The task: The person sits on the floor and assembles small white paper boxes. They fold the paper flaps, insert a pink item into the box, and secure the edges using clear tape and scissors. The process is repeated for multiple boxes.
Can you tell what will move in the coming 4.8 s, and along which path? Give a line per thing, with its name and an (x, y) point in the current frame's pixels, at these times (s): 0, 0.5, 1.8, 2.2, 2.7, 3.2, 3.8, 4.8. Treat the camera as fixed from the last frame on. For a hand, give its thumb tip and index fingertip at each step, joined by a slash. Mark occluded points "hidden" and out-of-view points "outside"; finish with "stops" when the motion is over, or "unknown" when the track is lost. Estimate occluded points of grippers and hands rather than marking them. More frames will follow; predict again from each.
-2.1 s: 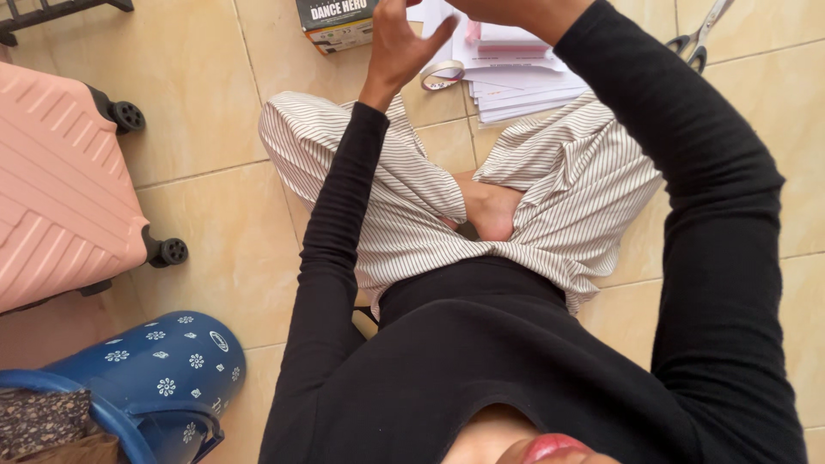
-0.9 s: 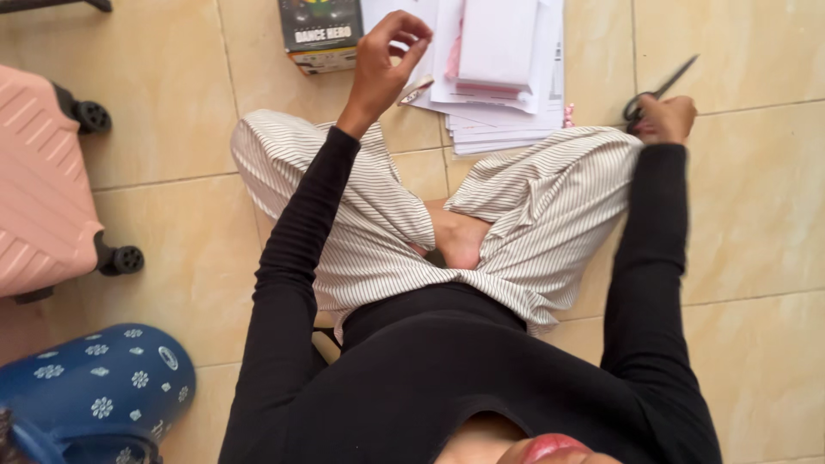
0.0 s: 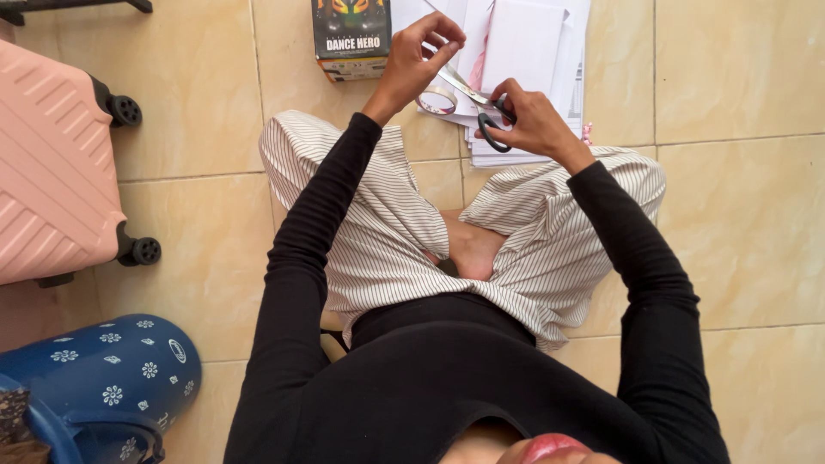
black-handled scissors: (482, 102) (489, 102) (543, 77) (622, 94) (636, 97) stops
roll of clear tape: (436, 101) (440, 100) (452, 94) (454, 101) (446, 118) (425, 142) (434, 141) (434, 141)
left hand: (458, 44)/(459, 38) (453, 47)/(457, 35) (456, 70)/(419, 0) (449, 71)/(407, 5) (437, 75)/(390, 11) (413, 72)/(385, 14) (467, 75)/(449, 12) (517, 112)/(547, 36)
right hand: (479, 132)/(497, 98) (481, 127)/(497, 97) (523, 93)/(544, 73) (601, 105)/(627, 90) (445, 115)/(454, 105) (433, 127)/(437, 124) (471, 100)/(472, 95) (636, 62)/(566, 51)

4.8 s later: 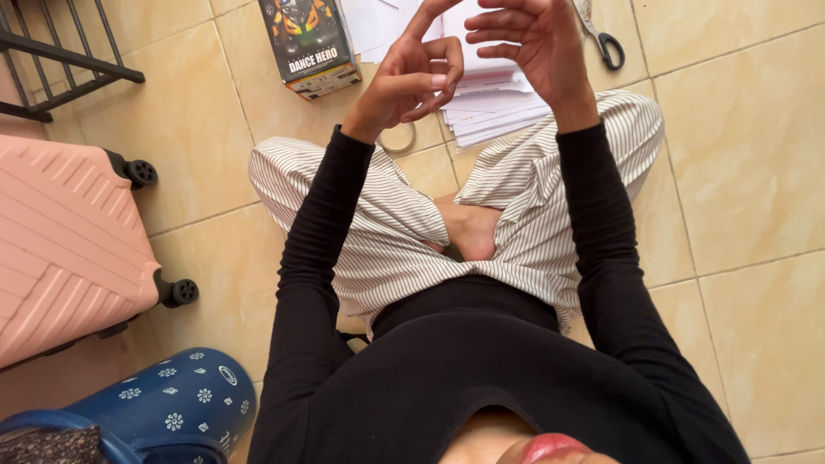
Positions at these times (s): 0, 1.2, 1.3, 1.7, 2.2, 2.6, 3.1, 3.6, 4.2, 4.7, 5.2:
pink item wrapped in white paper: (490, 54) (490, 54) (490, 54) (490, 54) (490, 54) (490, 54) (490, 54) (490, 54) (474, 33) (482, 35) (479, 15)
strip of clear tape: hidden (492, 102) (494, 105) (483, 98) (516, 94) (518, 91) (484, 91) (482, 87) (482, 80) hidden hidden
left hand: (443, 81)/outside (471, 97)/(457, 77) (472, 103)/(462, 85) (458, 106)/(459, 97) (514, 111)/(513, 83) (501, 96)/(505, 87) (461, 99)/(462, 97) (457, 97)/(456, 97) (455, 92)/(458, 90) (462, 75)/(466, 63) (465, 61)/(470, 48)
right hand: outside/(488, 3) (513, 103)/(521, 100) (515, 105)/(522, 102) (508, 101)/(512, 101) (521, 102)/(522, 102) (535, 92)/(539, 92) (506, 98)/(512, 95) (500, 100)/(505, 95) (502, 91)/(508, 85) (508, 74)/(514, 70) (507, 63)/(516, 55)

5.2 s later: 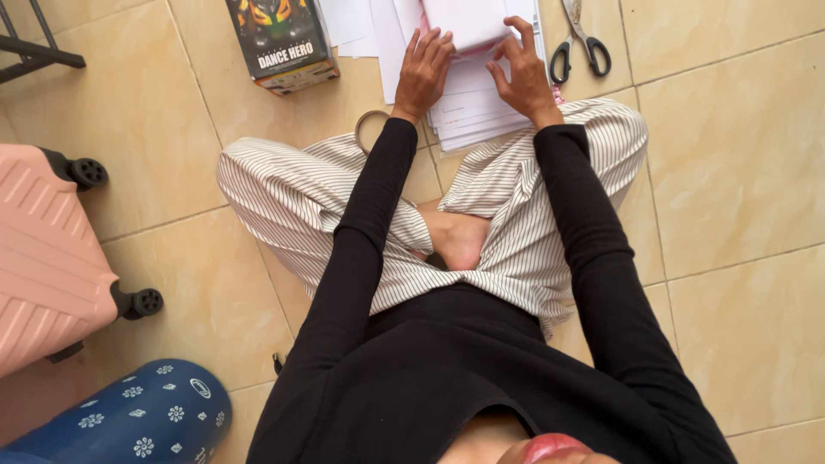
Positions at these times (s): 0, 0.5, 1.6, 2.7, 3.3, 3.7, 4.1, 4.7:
pink item wrapped in white paper: (465, 22) (474, 22) (454, 9) outside (488, 9) (479, 6) outside outside
left hand: (446, 58)/(452, 46) (424, 43)/(448, 24) (462, 74)/(457, 43) (447, 39)/outside (462, 33)/outside (461, 14)/outside (466, 5)/outside (460, 16)/outside
right hand: (490, 63)/(501, 56) (497, 38)/(502, 33) (525, 53)/(526, 49) outside outside outside outside outside

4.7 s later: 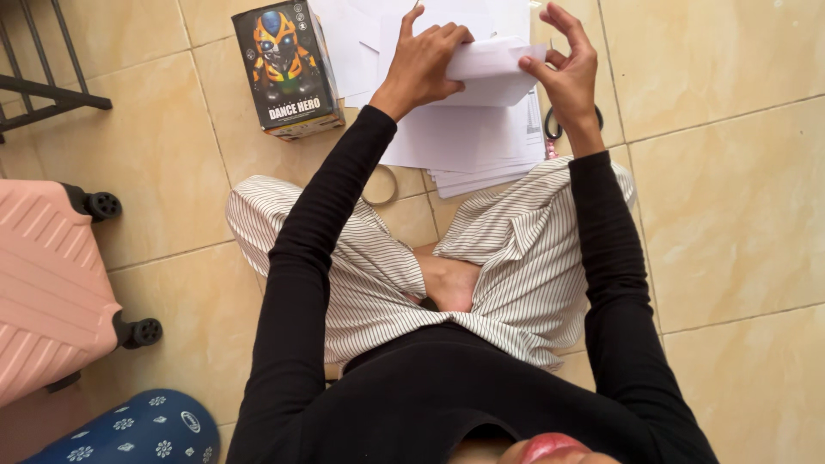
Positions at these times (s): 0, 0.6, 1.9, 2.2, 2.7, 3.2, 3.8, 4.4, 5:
pink item wrapped in white paper: (487, 72) (481, 69) (466, 72) (462, 72) (466, 71) stops
left hand: (459, 86)/(469, 43) (440, 75)/(458, 36) (439, 60)/(434, 38) (438, 59)/(436, 43) (437, 56)/(446, 42) (485, 74)/(447, 50) (477, 59)/(451, 28) (453, 47)/(463, 23) (461, 33)/(453, 29)
right hand: (521, 60)/(550, 5) (519, 57)/(550, 3) (529, 41)/outside (492, 28)/(486, 16) (472, 40)/(477, 40) (467, 35)/(477, 35) (470, 30)/(481, 33) stops

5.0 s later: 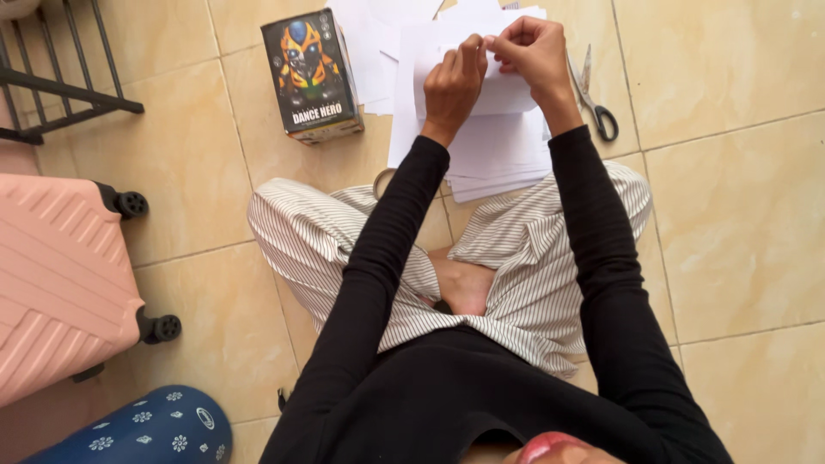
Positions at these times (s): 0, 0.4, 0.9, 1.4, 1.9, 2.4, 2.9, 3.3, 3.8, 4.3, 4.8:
left hand: (483, 43)/(475, 39) (479, 33)/(468, 30) (470, 25)/(460, 28) (464, 41)/(459, 31) (466, 44)/(462, 31) (467, 47)/(461, 35) (466, 45)/(461, 33) (466, 41)/(463, 31) (459, 39)/(460, 29) (455, 38)/(455, 38) (455, 39)/(454, 39)
right hand: (489, 37)/(500, 43) (511, 34)/(504, 26) (496, 49)/(500, 33) (509, 39)/(511, 36) (520, 42)/(512, 31) (510, 53)/(508, 27) (519, 45)/(516, 31) (512, 40)/(515, 44) stops

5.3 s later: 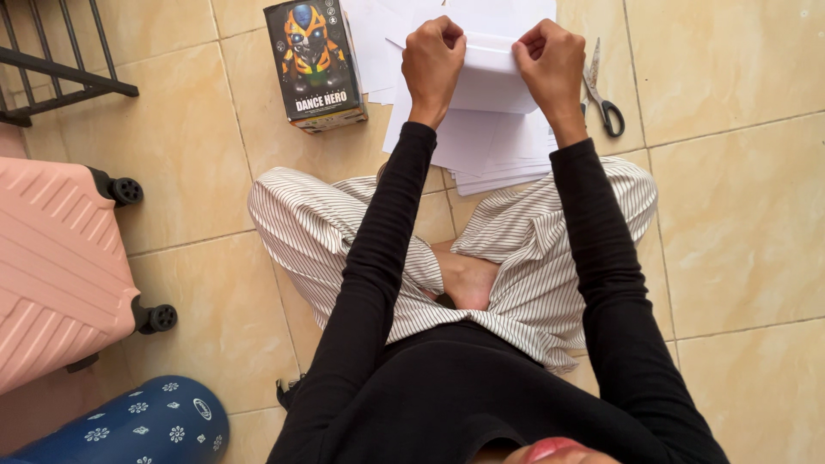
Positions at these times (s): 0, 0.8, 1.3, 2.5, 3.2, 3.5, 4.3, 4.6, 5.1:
pink item wrapped in white paper: (490, 72) (490, 72) (488, 78) (489, 77) (501, 71) (503, 59) (492, 65) (492, 66) (504, 60)
left hand: (458, 35)/(458, 36) (458, 33)/(456, 38) (457, 45)/(451, 41) (477, 39)/(468, 38) (451, 16)/(454, 18) (480, 26)/(451, 5) (410, 44)/(429, 57) (442, 35)/(448, 53) (450, 89)/outside
right hand: (519, 42)/(523, 44) (519, 41)/(527, 42) (529, 49)/(534, 46) (492, 49)/(532, 46) (574, 48)/(571, 36) (535, 29)/(558, 24) (600, 24)/(586, 34) (538, 55)/(529, 73) (539, 89)/(587, 6)

